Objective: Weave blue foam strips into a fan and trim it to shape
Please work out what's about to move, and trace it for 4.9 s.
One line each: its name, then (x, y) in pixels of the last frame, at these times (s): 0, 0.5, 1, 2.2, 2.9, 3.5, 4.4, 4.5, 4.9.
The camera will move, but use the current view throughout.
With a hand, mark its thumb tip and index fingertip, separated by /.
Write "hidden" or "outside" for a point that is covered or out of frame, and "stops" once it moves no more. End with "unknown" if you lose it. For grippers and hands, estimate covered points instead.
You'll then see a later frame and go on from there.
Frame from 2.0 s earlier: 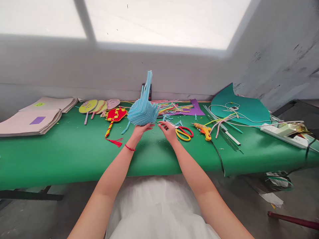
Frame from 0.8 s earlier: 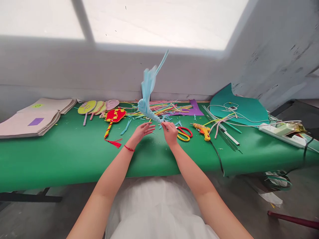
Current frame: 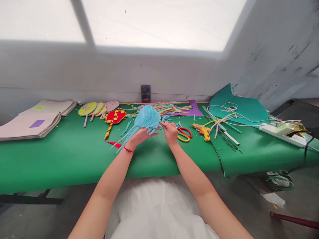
blue woven fan with wire stem: (148, 118) (142, 116) (145, 117) (142, 117) (146, 119) (144, 113) (151, 97) (150, 96) (153, 100)
red and yellow handled scissors: (180, 132) (180, 132) (180, 132) (180, 132) (177, 130) (179, 125) (173, 124) (172, 127) (170, 129)
left hand: (151, 129)/(155, 121) (145, 121)/(144, 116) (149, 123)/(147, 117) (146, 121)/(143, 116) (146, 122)/(145, 117) (144, 115)/(142, 108) (150, 101)/(147, 92) (151, 100)/(149, 93) (149, 99)/(148, 97)
right hand: (162, 124)/(160, 123) (163, 124)/(160, 123) (160, 125)/(158, 124) (159, 126)/(157, 125) (184, 137)/(184, 133) (175, 126)/(181, 129) (164, 128)/(167, 128) (162, 128)/(165, 128) (157, 130)/(162, 131)

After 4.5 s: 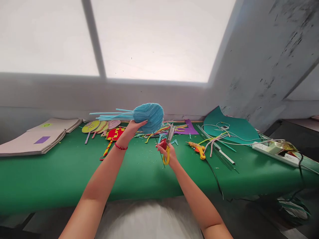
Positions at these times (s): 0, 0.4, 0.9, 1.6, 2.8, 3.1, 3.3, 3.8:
red and yellow handled scissors: (167, 144) (165, 146) (168, 145) (175, 131) (160, 145) stops
left hand: (148, 121)/(147, 115) (147, 119)/(147, 118) (148, 125)/(153, 124) (151, 124)/(147, 118) (148, 122)/(143, 118) (147, 124)/(144, 121) stops
right hand: (158, 145)/(161, 145) (154, 147)/(158, 148) (156, 145)/(161, 147) (162, 129)/(166, 131) (155, 142)/(155, 149) stops

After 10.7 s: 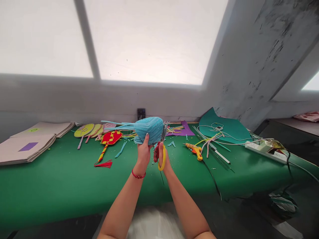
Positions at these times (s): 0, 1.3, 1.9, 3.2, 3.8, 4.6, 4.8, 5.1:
blue woven fan with wire stem: (149, 130) (151, 132) (150, 131) (153, 144) (150, 143) (140, 130) (148, 136) (153, 140)
red and yellow handled scissors: (162, 145) (164, 144) (164, 145) (178, 136) (175, 138) (179, 139) (177, 138) (174, 140)
left hand: (149, 133)/(146, 129) (150, 134)/(147, 130) (150, 134)/(147, 130) (149, 145)/(152, 139) (146, 138)/(145, 138) (141, 130)/(140, 131) (147, 133)/(147, 132) (153, 134)/(152, 132)
right hand: (162, 142)/(157, 151) (163, 142)/(157, 150) (162, 140)/(158, 151) (168, 136)/(171, 141) (163, 140)/(168, 143) (167, 139)/(172, 143) (165, 139)/(169, 143) (163, 141)/(169, 143)

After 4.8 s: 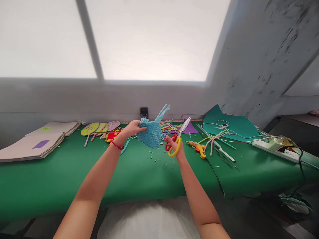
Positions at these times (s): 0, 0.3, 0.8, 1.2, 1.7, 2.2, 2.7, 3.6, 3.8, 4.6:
blue woven fan with wire stem: (150, 133) (155, 138) (165, 133) (155, 134) (141, 126) (145, 130) (146, 132) (152, 142) (151, 142) (154, 141)
red and yellow handled scissors: (178, 136) (176, 138) (184, 139) (175, 140) (167, 149) (165, 150) (165, 150) (172, 141) (172, 142) (174, 142)
left hand: (149, 131)/(149, 130) (154, 132)/(154, 130) (152, 141)/(160, 143) (154, 135)/(152, 132) (139, 127)/(137, 123) (144, 129)/(142, 127) (144, 131)/(143, 128) (150, 141)/(148, 138) (150, 141)/(149, 138) (148, 142)/(153, 139)
right hand: (167, 136)/(171, 141) (164, 139)/(170, 141) (171, 136)/(176, 140) (162, 139)/(168, 143) (164, 148)/(162, 153) (162, 148)/(163, 155) (161, 148)/(162, 155) (162, 140)/(168, 145) (162, 140)/(167, 145) (165, 139)/(169, 144)

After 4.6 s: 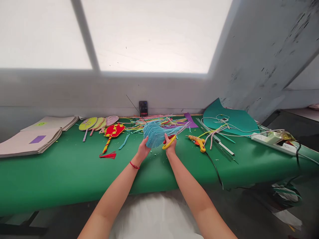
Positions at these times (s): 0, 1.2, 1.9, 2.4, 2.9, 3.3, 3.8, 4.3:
blue woven fan with wire stem: (154, 135) (152, 133) (136, 127) (131, 126) (131, 126) (148, 132) (151, 134) (130, 127)
red and yellow handled scissors: (174, 136) (168, 137) (167, 136) (167, 136) (166, 136) (164, 137) (164, 135) (175, 133)
left hand: (148, 136)/(153, 133) (151, 138)/(149, 135) (136, 131)/(131, 127) (131, 131)/(127, 126) (131, 130)/(127, 126) (148, 136)/(145, 133) (150, 138)/(148, 135) (130, 131)/(127, 127)
right hand: (165, 132)/(169, 138) (160, 135)/(164, 135) stops

